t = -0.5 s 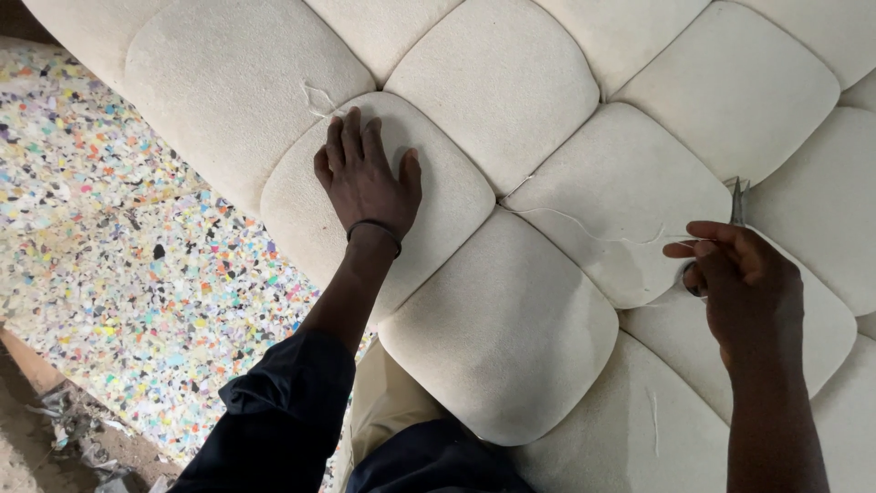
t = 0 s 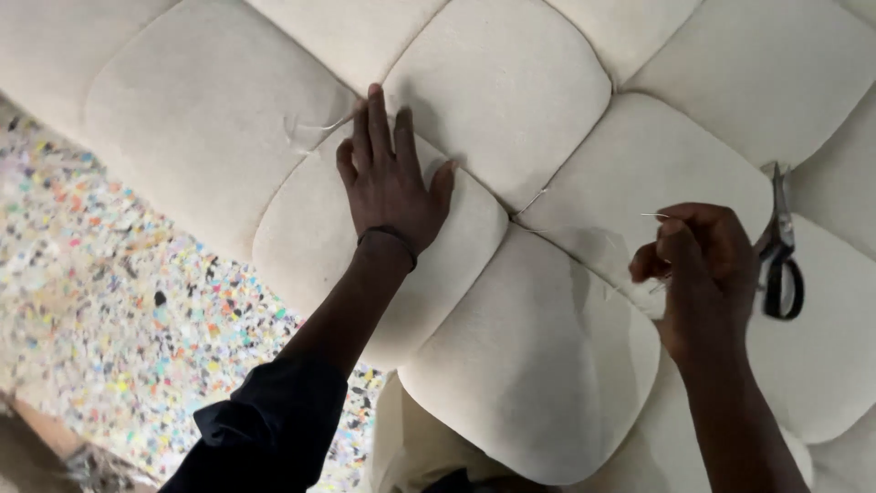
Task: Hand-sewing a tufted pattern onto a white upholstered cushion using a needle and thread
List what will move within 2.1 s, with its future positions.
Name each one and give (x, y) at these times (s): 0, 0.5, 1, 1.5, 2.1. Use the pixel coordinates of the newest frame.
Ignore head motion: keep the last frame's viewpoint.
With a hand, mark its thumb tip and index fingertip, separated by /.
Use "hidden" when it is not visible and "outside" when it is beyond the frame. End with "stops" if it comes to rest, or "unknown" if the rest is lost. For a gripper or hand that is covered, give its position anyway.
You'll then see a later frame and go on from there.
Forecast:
sewing needle with white thread: (654, 215) (566, 240) (543, 239) (543, 248) (551, 244)
left hand: (440, 158)/(397, 114) (484, 129)/(442, 58) (495, 127)/(455, 43) (509, 133)/(469, 51) (501, 195)/(517, 118)
right hand: (672, 219)/(669, 216) (581, 241)/(578, 237) (559, 241)/(557, 239) (553, 250)/(562, 238) (561, 255)/(573, 249)

